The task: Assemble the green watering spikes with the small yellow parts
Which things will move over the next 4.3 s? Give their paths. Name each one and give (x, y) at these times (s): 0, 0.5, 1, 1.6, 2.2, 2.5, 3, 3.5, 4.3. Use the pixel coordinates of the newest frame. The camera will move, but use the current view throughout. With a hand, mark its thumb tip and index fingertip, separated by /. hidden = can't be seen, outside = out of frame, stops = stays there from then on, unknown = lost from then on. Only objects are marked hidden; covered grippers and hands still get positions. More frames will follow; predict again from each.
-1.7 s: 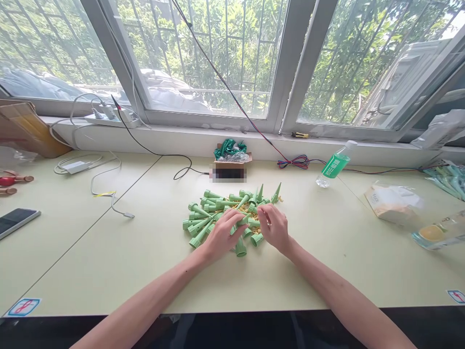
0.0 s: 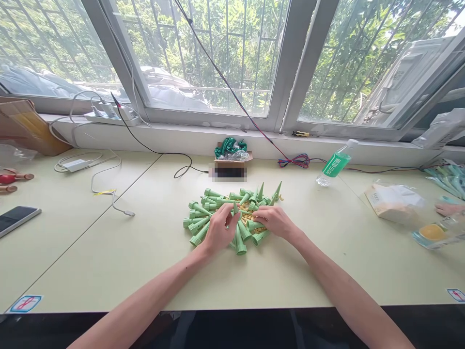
small yellow valve: hidden hidden (254, 214) (249, 208) (244, 214) (245, 216) (244, 215) (242, 214) (245, 216)
right hand: (254, 216)/(254, 221) (258, 217)/(258, 220) (256, 214)/(258, 220) (255, 212)/(253, 216) (252, 219)/(242, 216) (251, 220)/(242, 216) (250, 219)/(244, 219) (248, 223)/(244, 216) (250, 221)/(247, 222)

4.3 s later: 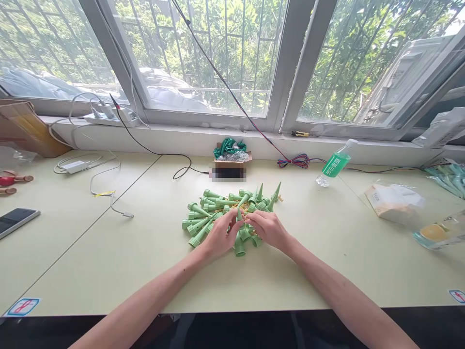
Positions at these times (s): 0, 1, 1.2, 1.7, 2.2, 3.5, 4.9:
left hand: (241, 222)/(244, 220) (241, 219)/(243, 216) (241, 219)/(242, 216) (241, 221)/(242, 218) (240, 218)/(242, 215) (239, 214)/(242, 208) (236, 213)/(242, 234)

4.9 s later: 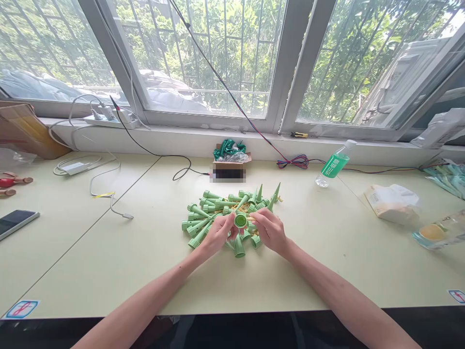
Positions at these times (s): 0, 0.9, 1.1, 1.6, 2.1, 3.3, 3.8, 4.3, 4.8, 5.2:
left hand: (236, 214)/(242, 235) (245, 226)/(251, 215) (242, 224)/(251, 213) (240, 215)/(235, 230) (246, 224)/(243, 222) (247, 226)/(250, 221) (241, 216)/(236, 233) (247, 224)/(241, 228) (246, 224)/(244, 224) (245, 225)/(245, 220)
right hand: (256, 221)/(248, 218) (256, 217)/(256, 223) (256, 217)/(256, 225) (256, 218)/(251, 219) (255, 220)/(255, 226) (255, 219)/(255, 226) (256, 219)/(250, 217) (255, 218)/(254, 224) (255, 218)/(257, 227) (256, 219)/(258, 228)

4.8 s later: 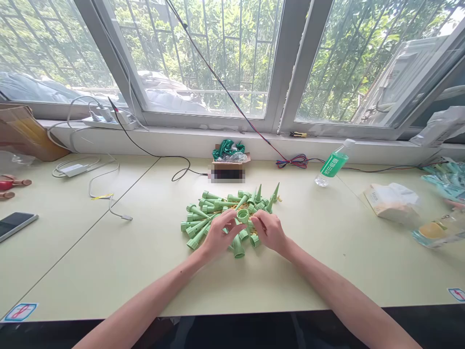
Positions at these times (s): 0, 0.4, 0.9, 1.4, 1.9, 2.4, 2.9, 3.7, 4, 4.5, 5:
green watering spike: (243, 218) (243, 218) (240, 223) (243, 218) (245, 217) (246, 228) (243, 220) (243, 225) stops
left hand: (245, 224)/(243, 224) (244, 225)/(244, 221) (236, 213)/(238, 234) (246, 227)/(246, 225) (240, 215)/(241, 227) (246, 223)/(241, 233) (245, 226)/(245, 215) (246, 221)/(249, 211) (246, 221)/(249, 214) stops

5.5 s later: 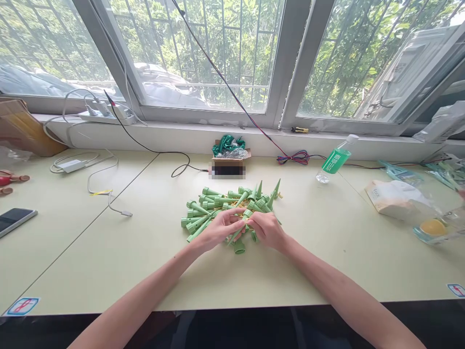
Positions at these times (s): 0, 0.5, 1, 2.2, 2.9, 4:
right hand: (250, 222)/(256, 231) (250, 220)/(253, 230) (252, 219)/(253, 229) (253, 218)/(248, 212) (250, 218)/(251, 217) (248, 214)/(256, 220)

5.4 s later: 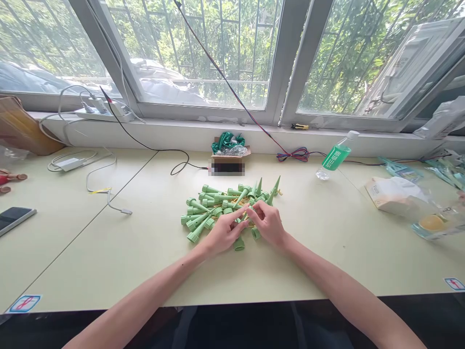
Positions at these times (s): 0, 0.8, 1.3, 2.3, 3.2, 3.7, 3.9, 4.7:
green watering spike: (242, 220) (241, 221) (243, 220) (242, 222) (234, 210) (234, 209) (232, 210) (229, 212)
small yellow valve: (247, 213) (246, 212) (246, 213) (246, 213) (237, 204) (236, 203) (235, 202) hidden
left hand: (247, 221)/(251, 207) (245, 217)/(249, 205) (247, 218)/(251, 205) (246, 213)/(251, 204) (240, 208)/(242, 194) (240, 207)/(240, 193) (236, 202)/(239, 192) (233, 202)/(235, 191)
right hand: (248, 209)/(256, 217) (248, 210)/(253, 216) (247, 210)/(256, 218) (247, 210)/(254, 217) (257, 201)/(254, 207) (254, 206)/(250, 210) (253, 208)/(249, 211) (254, 212)/(249, 215)

